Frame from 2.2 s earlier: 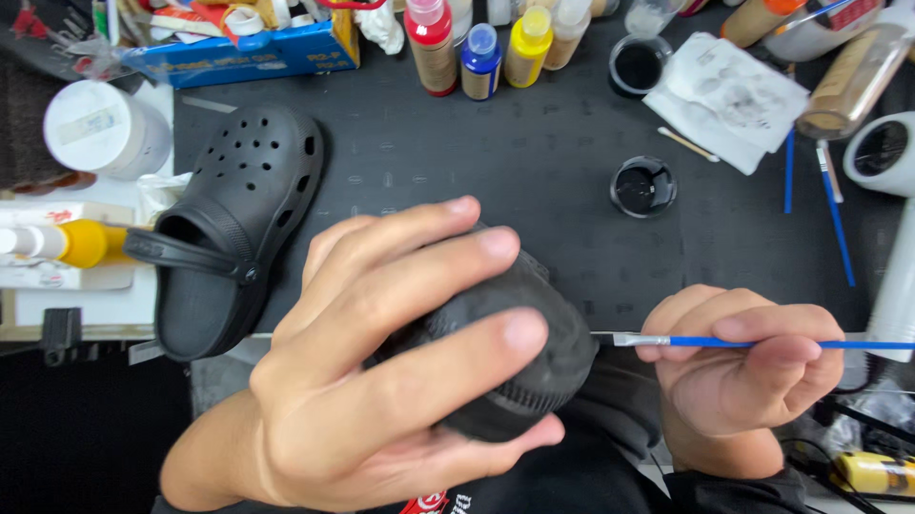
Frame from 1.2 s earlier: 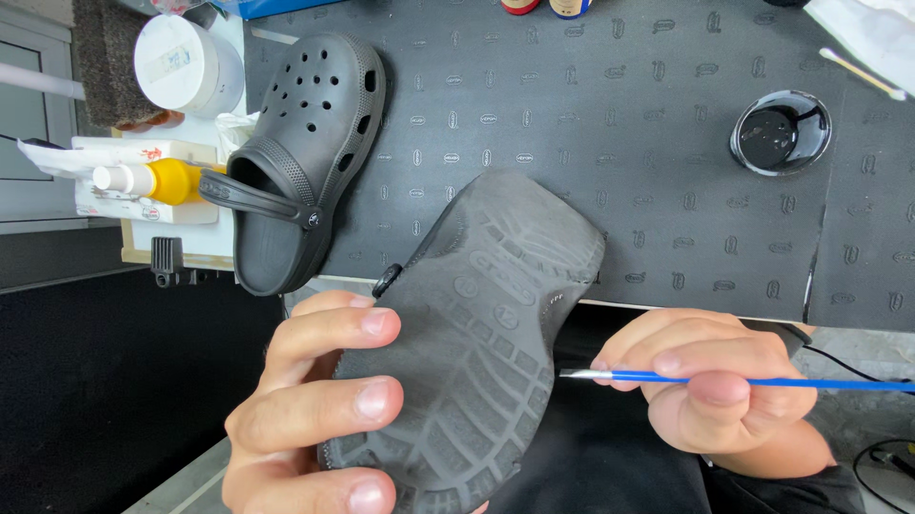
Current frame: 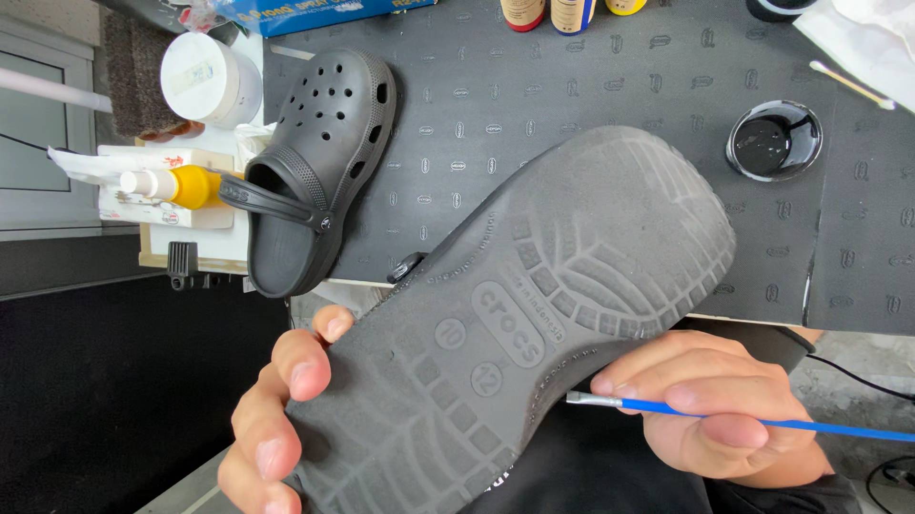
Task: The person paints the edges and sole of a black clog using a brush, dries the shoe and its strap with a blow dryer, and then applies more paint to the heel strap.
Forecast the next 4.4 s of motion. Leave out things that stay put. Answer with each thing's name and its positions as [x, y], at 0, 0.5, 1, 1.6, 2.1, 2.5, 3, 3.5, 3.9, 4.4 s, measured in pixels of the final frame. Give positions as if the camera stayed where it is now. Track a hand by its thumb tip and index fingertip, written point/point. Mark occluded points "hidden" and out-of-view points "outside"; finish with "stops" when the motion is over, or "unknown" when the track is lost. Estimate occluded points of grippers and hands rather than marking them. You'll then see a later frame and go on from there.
black clog: [508, 321] [502, 327] [503, 322] [499, 315] [415, 237] [457, 217] [470, 209] [498, 265] [508, 381] [529, 355]
blue flat paintbrush: [743, 420] [743, 431] [766, 440] [772, 496] outside outside outside stops
white blow dryer with gold rim: outside outside outside outside outside outside outside outside [846, 173] [729, 205]
left hand: outside/[296, 502] [278, 512]/[284, 509] outside/[293, 513] outside/[306, 485] [298, 382]/[183, 320] [276, 274]/[244, 208] [294, 254]/[282, 178] [342, 224]/[299, 178] [391, 274]/[366, 207] [445, 232]/[446, 187]
right hand: [765, 441]/[683, 390] [769, 457]/[682, 400] [774, 457]/[687, 400] [747, 485]/[675, 415] outside [876, 183]/[890, 132] outside outside [849, 319]/outside [759, 300]/[849, 293]

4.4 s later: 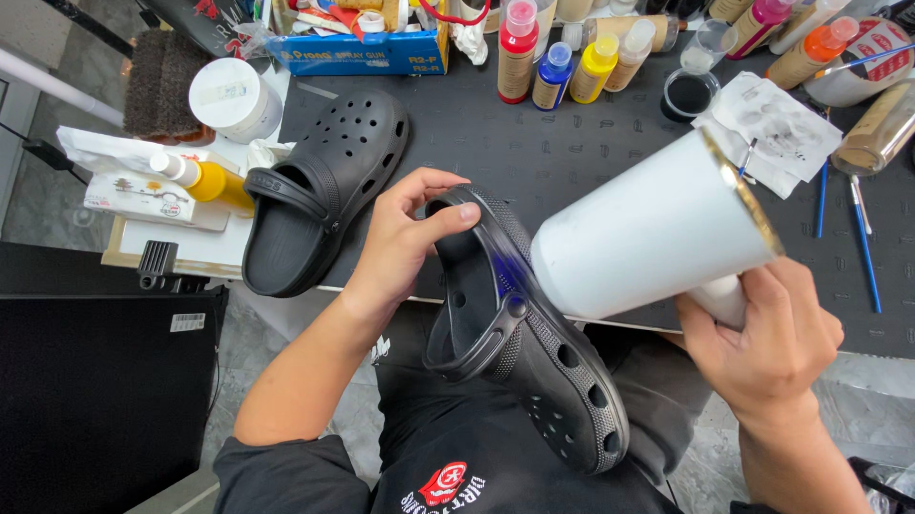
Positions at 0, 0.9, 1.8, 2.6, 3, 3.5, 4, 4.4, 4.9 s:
black clog: [522, 326] [560, 281] [557, 262] [552, 258] [556, 239] [572, 224] stops
white blow dryer with gold rim: [658, 228] [678, 191] [685, 165] [666, 197] [704, 182] [722, 190] [695, 196] [652, 218] [672, 215]
left hand: [469, 215]/[467, 191] [526, 162]/[515, 147] [530, 146]/[490, 156] [536, 150]/[487, 149] [527, 140]/[493, 134] [514, 252]/[505, 194] [493, 246]/[477, 213] [449, 197]/[444, 185] [509, 199]/[520, 162]
right hand: [683, 281]/[734, 256] [668, 261]/[714, 238] [670, 249]/[721, 230] [685, 252]/[729, 234] [705, 252]/[743, 233] [705, 256]/[748, 244] [701, 264]/[735, 242] [699, 260]/[735, 231] [709, 261]/[747, 234]

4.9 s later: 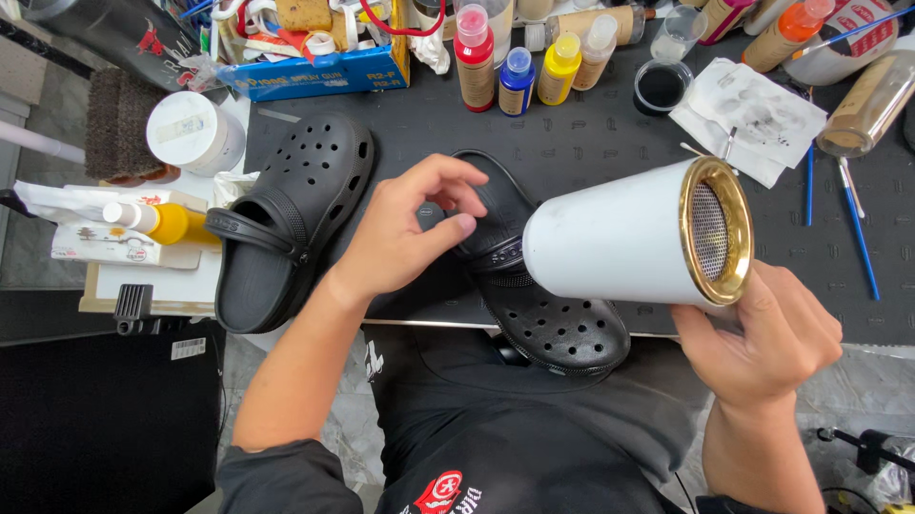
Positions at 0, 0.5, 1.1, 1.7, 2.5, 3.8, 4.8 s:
black clog: [526, 278] [551, 254] [559, 245] [561, 242] [549, 295] [506, 283] [532, 272]
white blow dryer with gold rim: [638, 236] [690, 207] [699, 174] [710, 171] [609, 225] [605, 211] [653, 192]
left hand: [469, 224]/[478, 184] [506, 225]/[542, 166] [491, 187]/[535, 142] [480, 180]/[525, 137] [478, 206]/[509, 177] [452, 169]/[436, 139] [447, 185]/[441, 134]
right hand: [689, 274]/[726, 245] [691, 260]/[730, 240] [678, 250]/[737, 222] [684, 261]/[742, 243] [634, 286]/[680, 275] [639, 259]/[678, 247] [648, 279]/[676, 251]

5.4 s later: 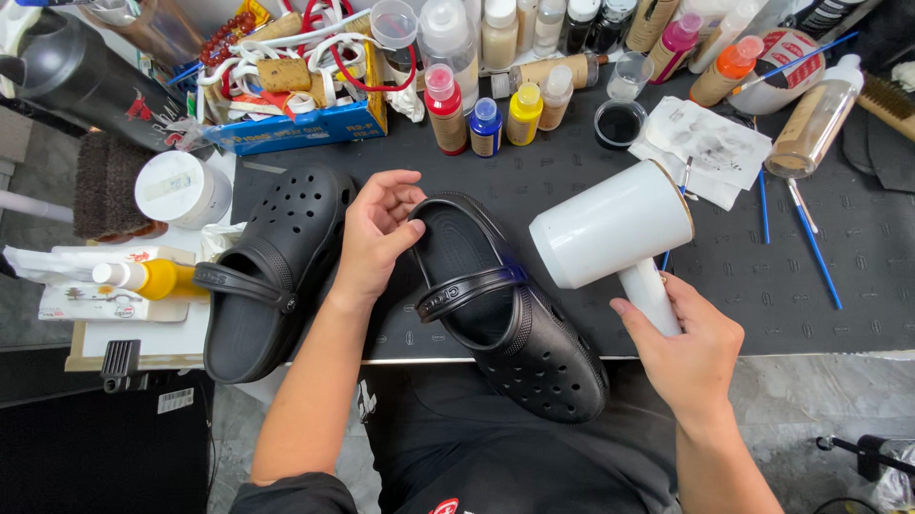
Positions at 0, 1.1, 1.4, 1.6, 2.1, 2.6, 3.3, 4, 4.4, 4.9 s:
black clog: [508, 311] [503, 324] [501, 319] [505, 317] [506, 317] [504, 314] [498, 317] [513, 333] [512, 339] [503, 323]
white blow dryer with gold rim: [612, 226] [609, 238] [618, 234] [611, 238] [619, 233] [614, 235] [601, 245] [535, 250] [546, 271] [616, 248]
left hand: [423, 226]/[416, 178] [420, 232]/[414, 187] [419, 231]/[414, 187] [420, 231]/[417, 187] [423, 228]/[420, 188] [422, 227]/[419, 183] [421, 228]/[421, 184] [427, 230]/[420, 190] [431, 233]/[424, 192] [395, 283]/[435, 259]
right hand: [620, 301]/[650, 272] [620, 302]/[659, 271] [622, 303]/[660, 273] [622, 305]/[662, 273] [624, 300]/[663, 270] [620, 302]/[655, 270] [615, 304]/[650, 279] [614, 291]/[634, 255] [633, 301]/[653, 270] [657, 301]/[692, 267]

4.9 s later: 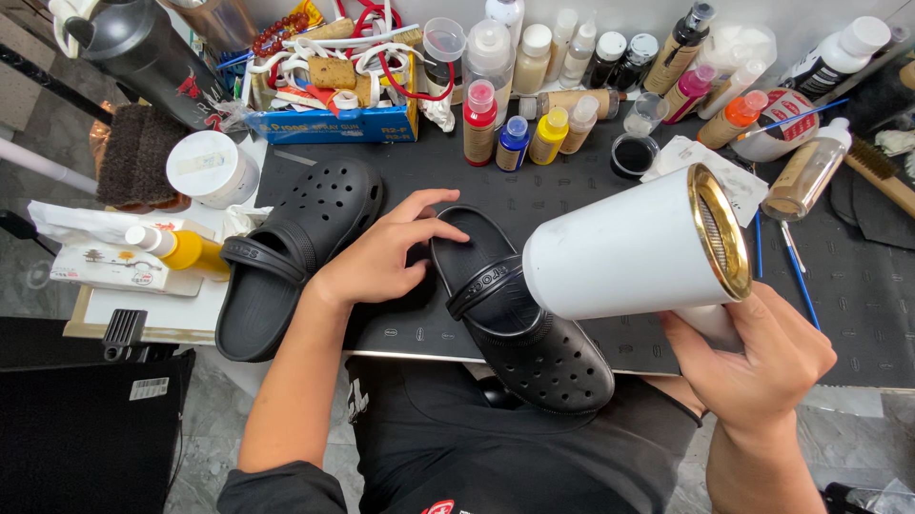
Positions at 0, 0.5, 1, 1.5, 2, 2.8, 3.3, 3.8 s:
black clog: [518, 314] [508, 322] [522, 306] [532, 303] [531, 299] [525, 310] [512, 291] [507, 295]
white blow dryer with gold rim: [636, 247] [643, 278] [693, 270] [696, 286] [721, 330] [761, 389] [744, 357] [704, 344]
left hand: [419, 268]/[462, 247] [412, 301]/[420, 285] [434, 308]/[454, 272] [474, 323]/[478, 253] [512, 336]/[496, 250] [532, 383]/[512, 319] [517, 400]/[543, 396] [526, 402]/[540, 395]
right hand: [668, 297]/[704, 265] [679, 315]/[709, 286] [698, 312]/[737, 296] [717, 315]/[751, 296] [713, 330]/[775, 304] [750, 356]/[792, 334] [706, 341]/[765, 319] [688, 340]/[737, 320]

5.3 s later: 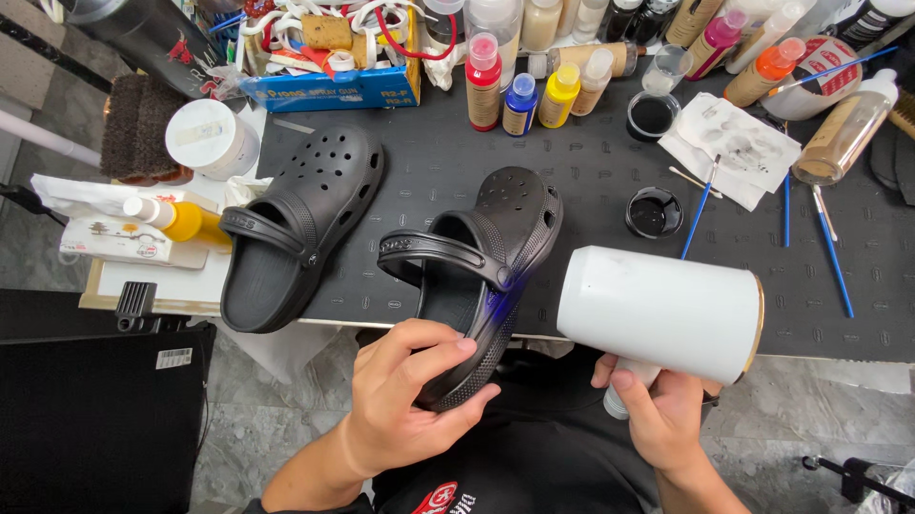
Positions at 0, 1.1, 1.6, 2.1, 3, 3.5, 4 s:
black clog: [483, 278] [474, 287] [475, 289] [486, 288] [496, 278] [490, 269] [485, 256]
white blow dryer with gold rim: [659, 313] [607, 335] [607, 326] [625, 317] [621, 342] [630, 353] [623, 333]
left hand: [494, 384]/[465, 340] [477, 392]/[457, 328] [480, 393]/[466, 340] [485, 399]/[480, 361] [488, 395]/[495, 381] [484, 381]/[499, 366] [446, 363]/[448, 335]
right hand: [616, 371]/[614, 351] [600, 368]/[607, 347] [607, 361]/[610, 347] [618, 355]/[624, 339] [621, 373]/[636, 344] [645, 376]/[660, 346] [653, 364]/[663, 337]

